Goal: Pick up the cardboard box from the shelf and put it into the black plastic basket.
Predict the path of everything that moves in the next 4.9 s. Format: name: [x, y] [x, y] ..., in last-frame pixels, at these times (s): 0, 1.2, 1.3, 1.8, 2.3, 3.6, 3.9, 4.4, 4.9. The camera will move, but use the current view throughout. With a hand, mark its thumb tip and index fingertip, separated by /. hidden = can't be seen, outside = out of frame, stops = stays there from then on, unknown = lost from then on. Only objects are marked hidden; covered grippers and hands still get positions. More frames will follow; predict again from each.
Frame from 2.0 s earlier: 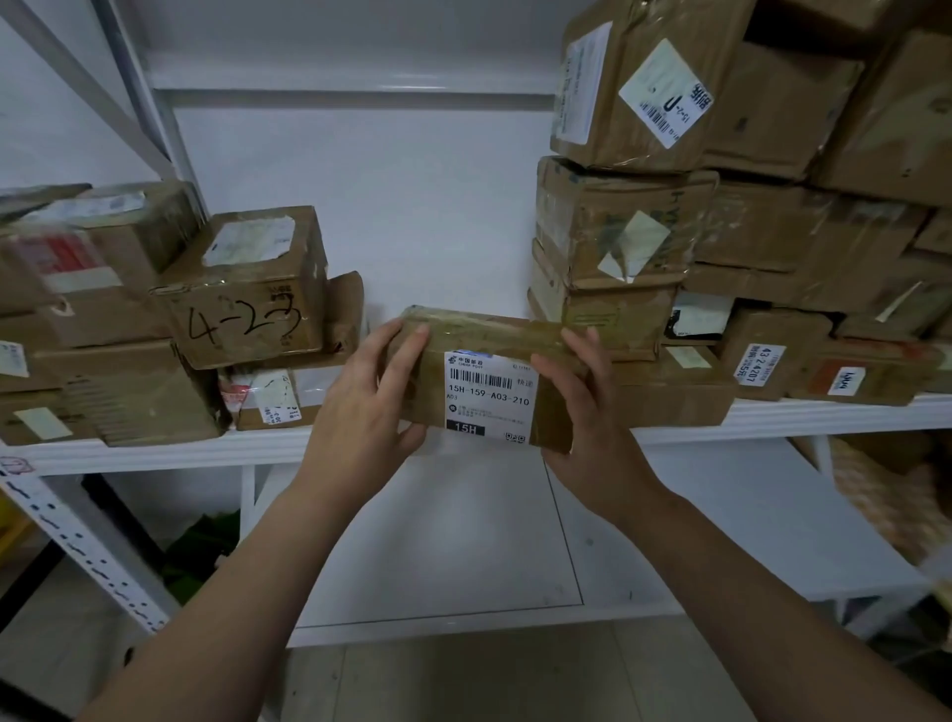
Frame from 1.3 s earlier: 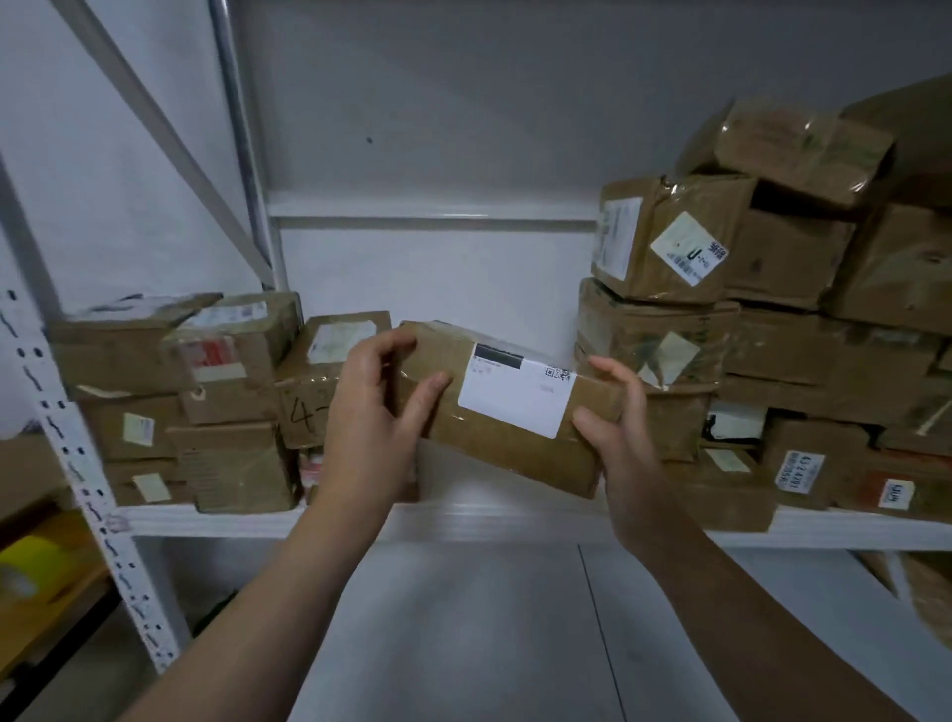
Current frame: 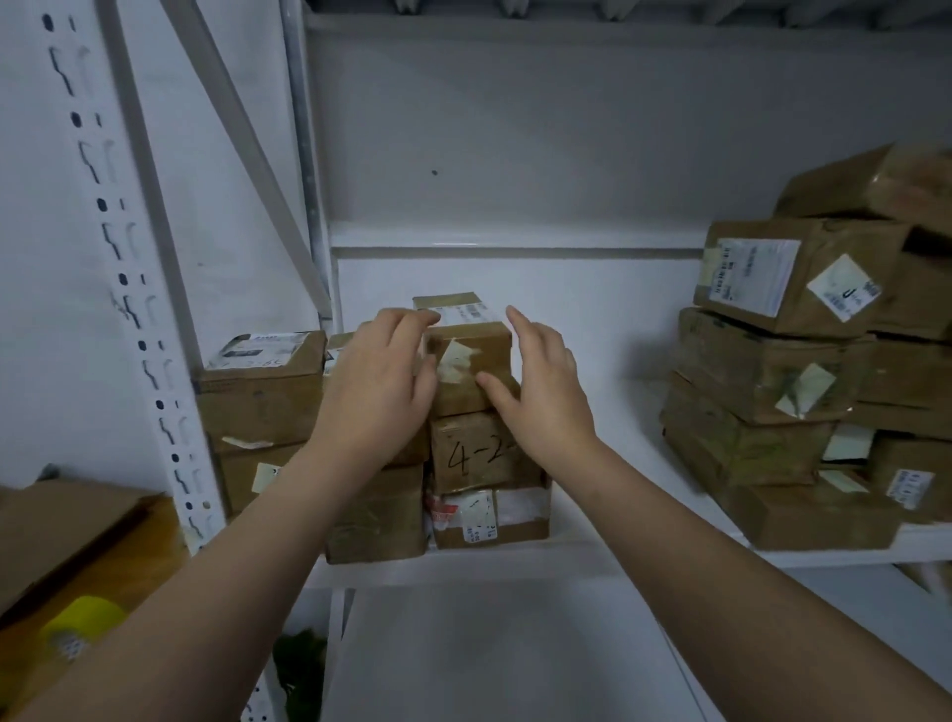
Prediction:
flat cardboard box with red stripe: [870, 186] [870, 186] [872, 197] [879, 117] [690, 297] [545, 412] [583, 290] [502, 290] [399, 280]
left hand: [430, 355]/[433, 313] [839, 261]/[824, 216] [839, 258]/[831, 217] [909, 115]/[786, 105] [665, 298]/[657, 227] [496, 314]/[481, 241] [494, 352]/[446, 287] [400, 357]/[373, 298] [391, 390]/[373, 293]
right hand: [481, 365]/[512, 300] [931, 237]/outside [943, 228]/outside outside [785, 247]/[789, 178] [562, 350]/[574, 260] [643, 303]/[682, 288] [573, 334]/[618, 310] [477, 244]/[505, 228]

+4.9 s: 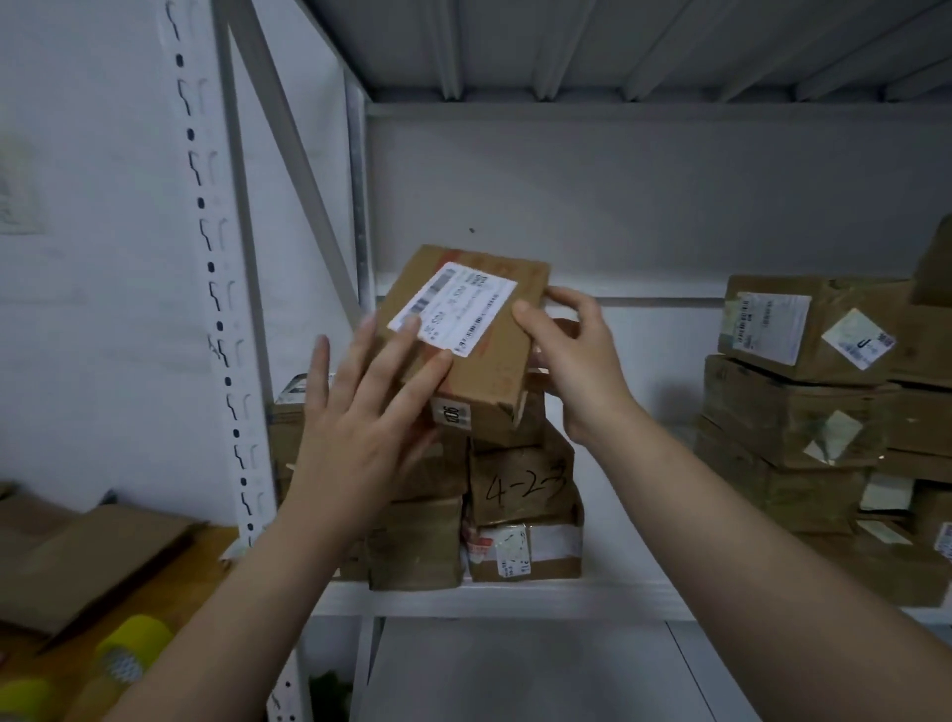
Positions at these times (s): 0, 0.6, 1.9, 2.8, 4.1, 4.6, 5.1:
flat cardboard box with red stripe: [461, 330] [411, 378] [421, 372] stops
cardboard box with blue-and-white label: [815, 327] [815, 327] [811, 326] [828, 314] outside outside hidden
left hand: [445, 422]/[436, 340] [430, 437]/[413, 364] [791, 384]/[773, 350] [812, 367]/[742, 286] [919, 709]/[864, 584] outside outside
right hand: [520, 299]/[543, 285] [512, 397]/[512, 365] [807, 308]/[856, 269] [898, 396]/[911, 331] outside outside unknown

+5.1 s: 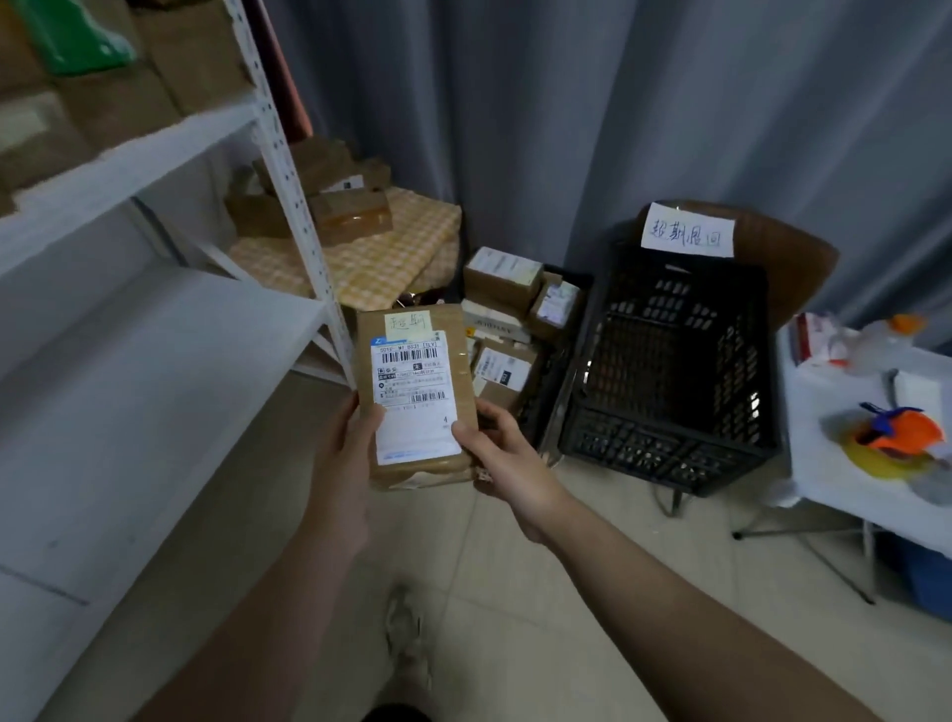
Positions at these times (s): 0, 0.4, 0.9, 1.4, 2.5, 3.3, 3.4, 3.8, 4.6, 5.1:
cardboard box with blue-and-white label: [416, 395] [425, 296] [454, 300] [465, 318] [450, 274] hidden hidden hidden hidden hidden
left hand: [382, 405]/[385, 387] [412, 309]/[415, 295] [442, 311]/[439, 299] [452, 342]/[452, 325] [386, 239]/[383, 221] outside outside unknown
right hand: [452, 423]/[466, 397] [444, 315]/[468, 323] [465, 323]/[476, 316] [474, 333]/[483, 319] [431, 234]/[425, 222] outside outside unknown

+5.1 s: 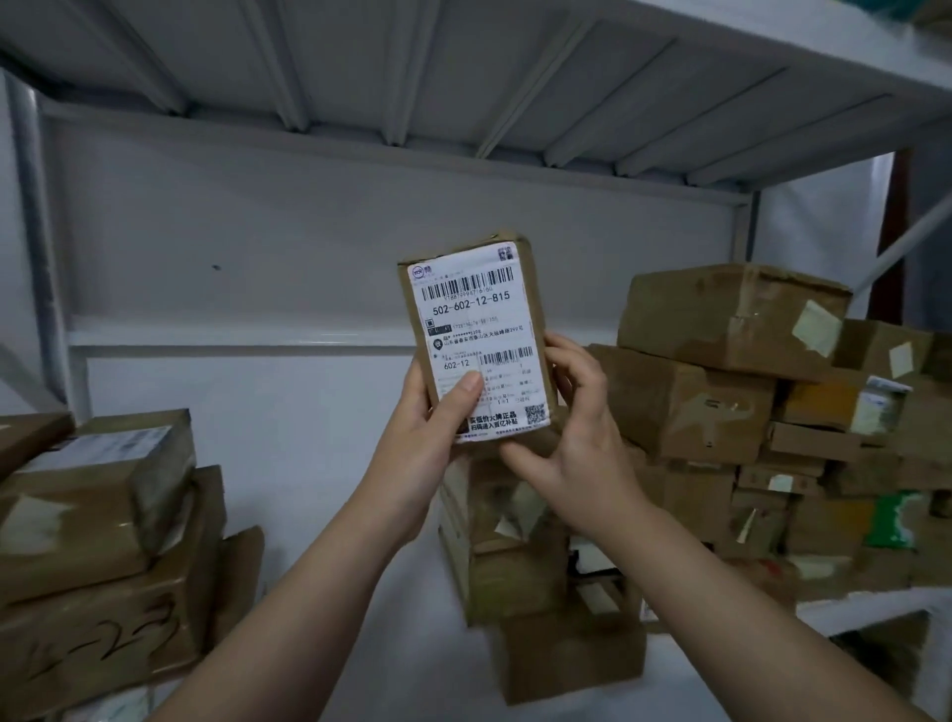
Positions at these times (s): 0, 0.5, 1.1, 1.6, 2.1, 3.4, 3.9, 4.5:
small cardboard box with 502-602 label: [479, 339] [343, 381] [96, 340] [107, 399] [69, 390] stops
cardboard box with 220 label marked 3-2-2: [503, 503] [503, 503] [503, 503] [503, 503] [503, 503] [504, 460] [460, 448] [378, 559]
left hand: [480, 379]/[470, 336] [316, 470]/[285, 389] [20, 385]/[36, 305] [41, 385]/[58, 341] [241, 462]/[246, 416] [467, 493]/[465, 500] [416, 553]/[390, 511] [338, 669]/[336, 601]
right hand: [491, 433]/[538, 348] [321, 485]/[380, 376] [114, 379]/[149, 350] [96, 429]/[138, 373] [280, 481]/[305, 416] [497, 512]/[539, 466] [430, 571]/[514, 507] [469, 607]/[440, 596]

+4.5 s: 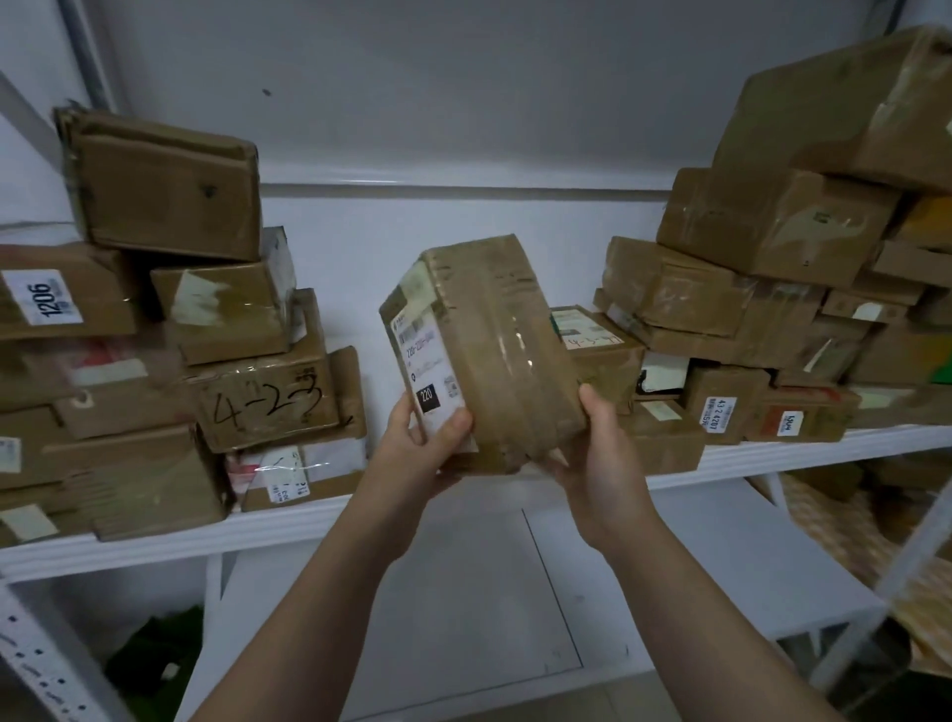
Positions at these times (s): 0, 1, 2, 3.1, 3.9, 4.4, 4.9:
cardboard box with 220 label marked 3-2-2: [479, 354] [502, 358] outside outside outside outside outside
left hand: [469, 415]/[446, 385] [454, 411]/[429, 369] outside outside outside outside outside
right hand: [569, 385]/[540, 380] [540, 416]/[549, 386] outside outside outside outside outside

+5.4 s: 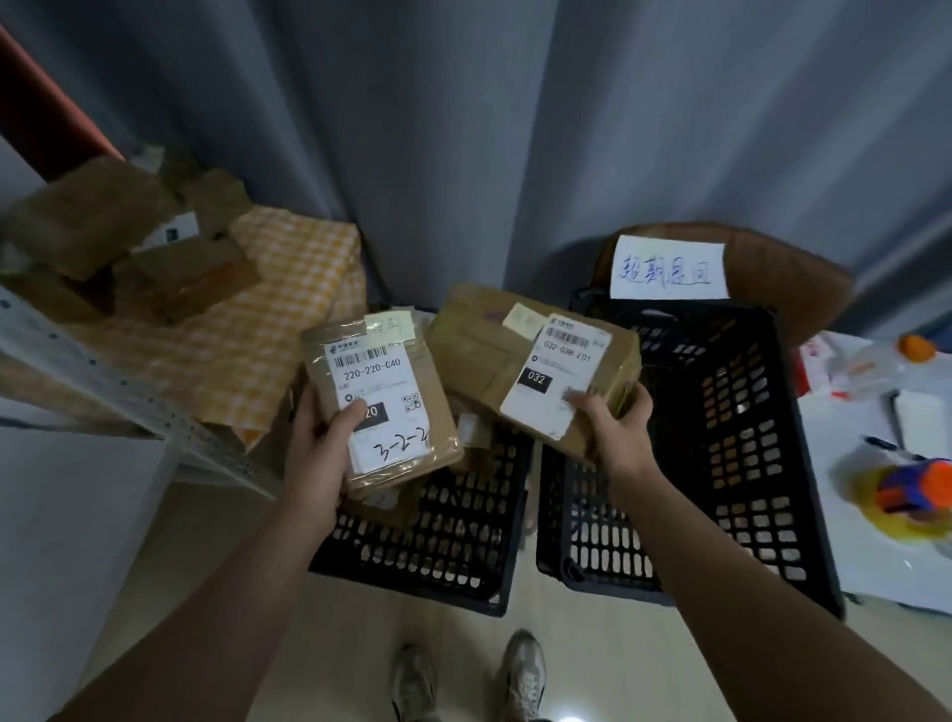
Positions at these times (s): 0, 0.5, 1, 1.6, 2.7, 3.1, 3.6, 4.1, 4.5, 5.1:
cardboard box with 220 label marked 3-2-2: [381, 402] [561, 383] [558, 371] [555, 371] [531, 393] [421, 488] [460, 492] [445, 505] [445, 519] [440, 484]
long cardboard box with 032 label: [533, 368] [707, 391] [641, 415] [606, 438] [608, 401] stops
left hand: [360, 401]/[335, 374] [552, 382]/[523, 357] [549, 372]/[528, 361] [545, 372]/[530, 368] [518, 389]/[505, 381] [391, 463]/[400, 470] [421, 473]/[439, 489] [388, 490]/[391, 455] [396, 496]/[398, 461] [384, 480]/[388, 459]
right hand: [573, 391]/[630, 376] [711, 435]/[759, 453] [656, 455]/[647, 469] [605, 532]/[592, 453] [600, 379]/[594, 364] [431, 487]/[456, 456] [411, 531]/[475, 471] [416, 539]/[457, 475] [419, 535]/[453, 499] [443, 531]/[460, 459]

